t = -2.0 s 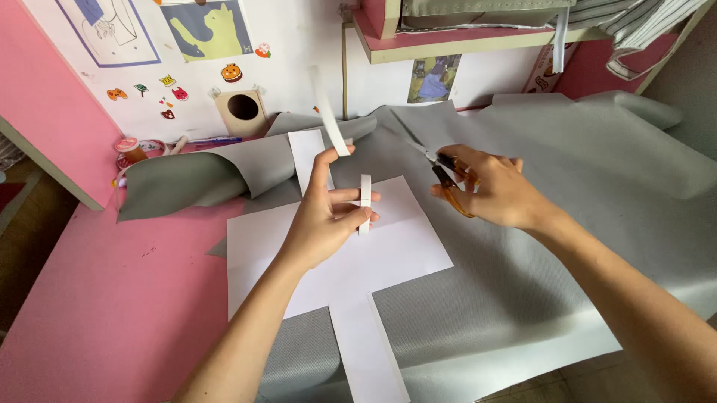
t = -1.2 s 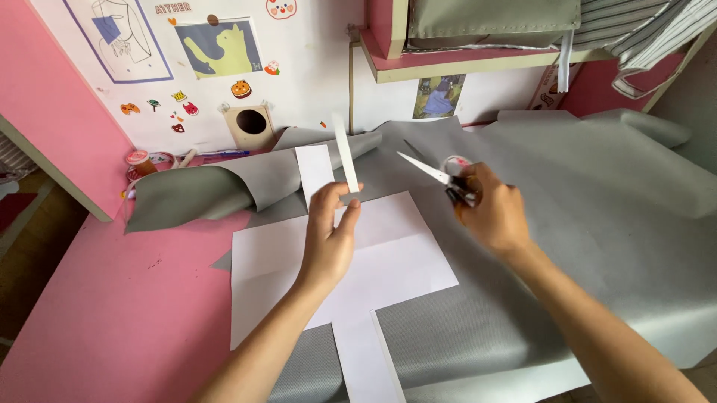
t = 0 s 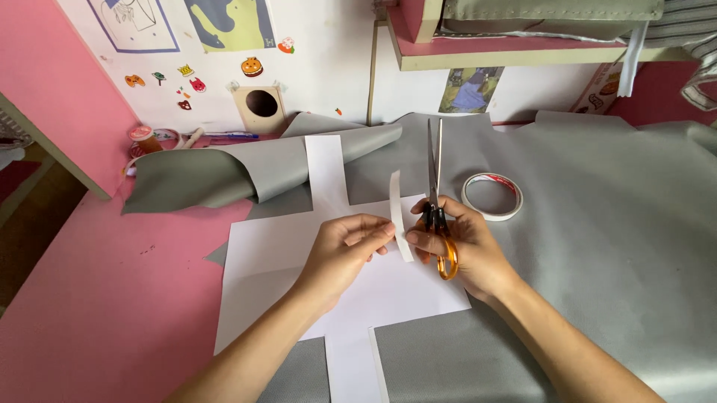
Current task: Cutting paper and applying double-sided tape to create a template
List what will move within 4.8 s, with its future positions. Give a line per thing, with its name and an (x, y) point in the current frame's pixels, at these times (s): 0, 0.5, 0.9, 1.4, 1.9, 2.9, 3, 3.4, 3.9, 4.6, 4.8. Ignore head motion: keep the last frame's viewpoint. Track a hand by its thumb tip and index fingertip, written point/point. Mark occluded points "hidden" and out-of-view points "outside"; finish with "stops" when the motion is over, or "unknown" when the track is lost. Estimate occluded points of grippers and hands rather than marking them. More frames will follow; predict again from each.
orange-handled scissors: (435, 210) (421, 218) (396, 240) (395, 242) (394, 242) (393, 245) (392, 246) (391, 247) (390, 239) stops
white tape strip: (397, 216) (344, 175) (329, 171) (335, 176) (333, 176) (328, 171) (328, 170) (338, 168) (339, 196) (337, 215) (339, 213)
left hand: (393, 229)/(395, 225) (362, 205)/(364, 208) (338, 186)/(337, 187) (345, 190)/(342, 190) (344, 191)/(342, 190) (340, 189)/(337, 188) (339, 188)/(338, 189) (346, 195)/(346, 196) (351, 211)/(353, 210) (354, 225)/(356, 222) (355, 226)/(356, 222)
right hand: (408, 240)/(412, 213) (402, 239)/(403, 221) (388, 278)/(381, 247) (386, 278)/(378, 245) (386, 276)/(381, 247) (380, 275)/(381, 253) (378, 279)/(380, 256) (378, 278)/(379, 262) (368, 300)/(390, 245) (368, 307)/(392, 238) (368, 309)/(393, 236)

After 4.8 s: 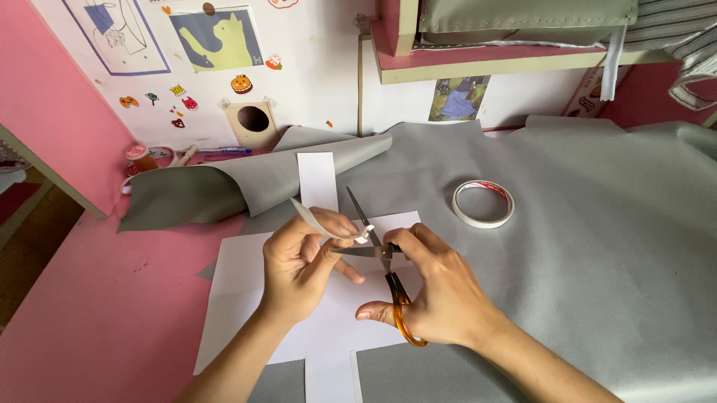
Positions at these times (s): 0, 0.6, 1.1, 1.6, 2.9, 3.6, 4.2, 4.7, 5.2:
orange-handled scissors: (382, 253) (385, 255) (404, 252) (391, 269) (384, 259) (385, 259) (382, 255) (381, 260) (378, 271)
white tape strip: (325, 228) (325, 227) (298, 173) (292, 166) (340, 197) (340, 199) (336, 193) (326, 197) (319, 203)
left hand: (341, 241)/(342, 236) (347, 248)/(348, 242) (311, 202)/(312, 202) (307, 196)/(309, 199) (350, 216)/(350, 215) (348, 214)/(348, 214) (345, 209)/(346, 214) (317, 198)/(322, 200) (306, 197)/(309, 202)
right hand: (359, 323)/(383, 248) (360, 322)/(388, 251) (400, 297)/(401, 273) (383, 305)/(381, 286) (368, 287)/(372, 265) (366, 284)/(375, 269) (370, 277)/(382, 266) (362, 290)/(376, 275) (364, 302)/(373, 288)

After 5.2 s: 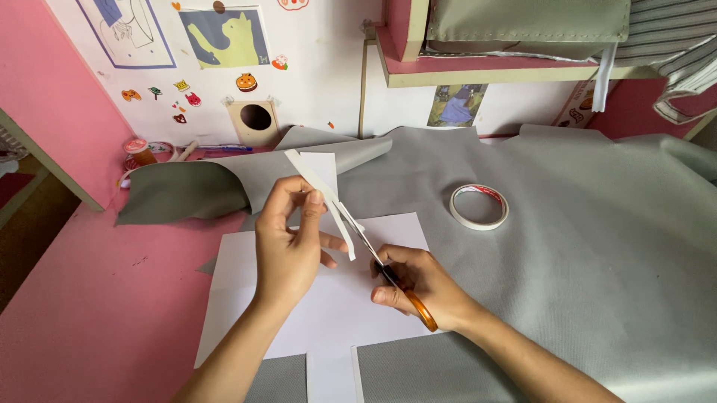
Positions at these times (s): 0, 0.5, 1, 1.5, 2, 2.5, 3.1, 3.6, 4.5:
orange-handled scissors: (383, 268) (385, 261) (389, 259) (388, 258) (385, 259) (385, 261) (381, 266) (379, 253) (380, 256)
white tape strip: (329, 199) (355, 209) (364, 214) (363, 214) (358, 222) (357, 226) (358, 231) (358, 228) (360, 238)
left hand: (318, 193)/(319, 198) (352, 212)/(355, 220) (359, 220)/(367, 223) (357, 221)/(364, 223) (341, 203)/(346, 209) (337, 207)/(346, 216) (344, 206)/(344, 218) (346, 209)/(342, 223) (342, 230)/(351, 231)
right hand: (371, 297)/(378, 284) (368, 287)/(378, 277) (353, 277)/(363, 264) (357, 278)/(371, 271) (363, 285)/(377, 275) (368, 287)/(383, 277) (363, 304)/(384, 286) (356, 303)/(386, 253) (354, 313)/(389, 254)

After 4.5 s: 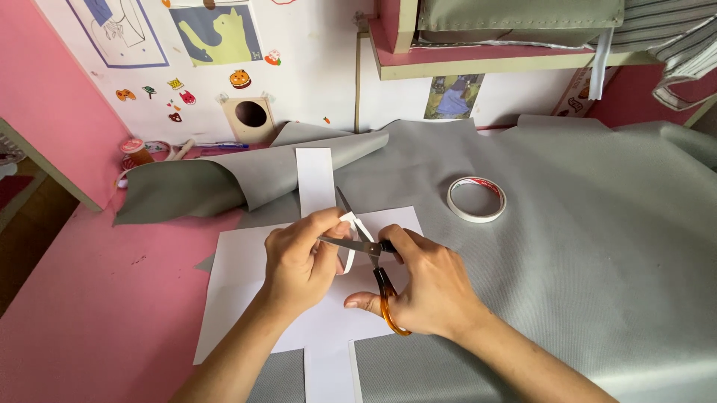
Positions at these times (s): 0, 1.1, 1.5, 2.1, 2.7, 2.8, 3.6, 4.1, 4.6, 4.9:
orange-handled scissors: (373, 250) (374, 260) (371, 264) (374, 263) (380, 253) (380, 252) (383, 252) (383, 254) (379, 253) (387, 237)
white tape strip: (352, 233) (356, 251) (352, 244) (335, 221) (362, 240) (365, 244) (369, 247) (371, 253) (359, 249) (355, 244)
left hand: (333, 225)/(342, 226) (325, 242)/(347, 251) (322, 236)/(348, 229) (323, 196)/(320, 201) (355, 211)/(355, 229) (356, 219)/(363, 223) (360, 221)/(368, 225) (363, 226)/(372, 230) (353, 217)/(369, 234) (352, 213)/(366, 224)
right hand: (348, 308)/(382, 248) (346, 311)/(390, 246) (350, 330)/(376, 266) (362, 297)/(363, 223) (365, 289)/(370, 222) (364, 288)/(373, 219) (365, 286)/(376, 222) (361, 287)/(374, 223) (358, 290)/(378, 225) (369, 270)/(389, 215)

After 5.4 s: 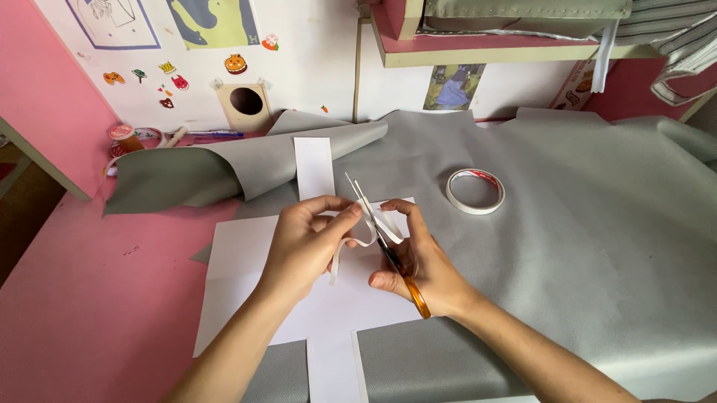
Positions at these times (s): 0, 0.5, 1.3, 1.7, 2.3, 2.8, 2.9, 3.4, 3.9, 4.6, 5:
orange-handled scissors: (382, 243) (382, 246) (380, 244) (381, 245) (380, 247) (378, 245) (379, 245) (380, 244) (392, 231) (466, 184) (467, 184)
white tape strip: (363, 242) (361, 234) (362, 234) (365, 243) (362, 243) (362, 243) (363, 243) (360, 241) (354, 237) (331, 183) (322, 180)
white tape strip: hidden hidden hidden hidden hidden hidden hidden hidden (396, 218) (482, 176) (482, 161)
left hand: (360, 207)/(362, 211) (346, 199)/(352, 202) (345, 195)/(350, 205) (351, 203)/(355, 212) (351, 204)/(356, 209) (352, 204)/(357, 209) (351, 204)/(356, 209) (351, 205)/(356, 209) (347, 202)/(351, 204) (340, 214)/(343, 199) (343, 218)/(341, 192)
right hand: (368, 280)/(381, 213) (368, 292)/(379, 216) (368, 283)/(381, 216) (368, 280)/(380, 217) (365, 283)/(377, 218) (366, 278)/(380, 220) (364, 276)/(380, 220) (365, 272)/(384, 221) (370, 254)/(407, 205) (477, 185)/(483, 180) (489, 173)/(489, 158)

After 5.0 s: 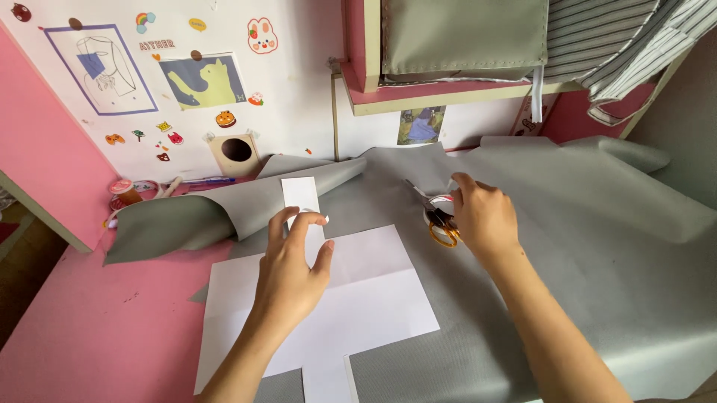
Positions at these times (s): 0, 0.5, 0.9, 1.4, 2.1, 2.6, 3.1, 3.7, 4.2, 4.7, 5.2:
orange-handled scissors: (432, 209) (434, 204) (434, 204) (434, 204) (463, 223) stops
white tape strip: (307, 216) (308, 213) (313, 215) (323, 200) (547, 267) (550, 275) (328, 237) (325, 236) (375, 276) (376, 302) (402, 324)
white tape strip: (451, 187) (449, 166) (446, 149) (435, 157) (447, 179) (455, 148) (411, 185) (401, 170) (423, 190) (428, 202) (450, 229)
left hand: (328, 247)/(325, 225) (328, 248)/(322, 224) (329, 247)/(325, 225) (355, 256)/(346, 208) (523, 309)/(569, 295) (526, 301)/(566, 303) (349, 259)/(318, 231) (314, 275)/(286, 218) (333, 287)/(324, 261) (324, 303)/(321, 307) (402, 335)/(408, 325)
right hand: (458, 197)/(457, 184) (462, 165)/(451, 157) (469, 140)/(461, 125) (465, 144)/(450, 130) (475, 164)/(461, 159) (496, 147)/(476, 138) (457, 205)/(465, 202) (381, 278)/(372, 197) (428, 299)/(406, 221) (424, 314)/(414, 235) (441, 333)/(400, 232)

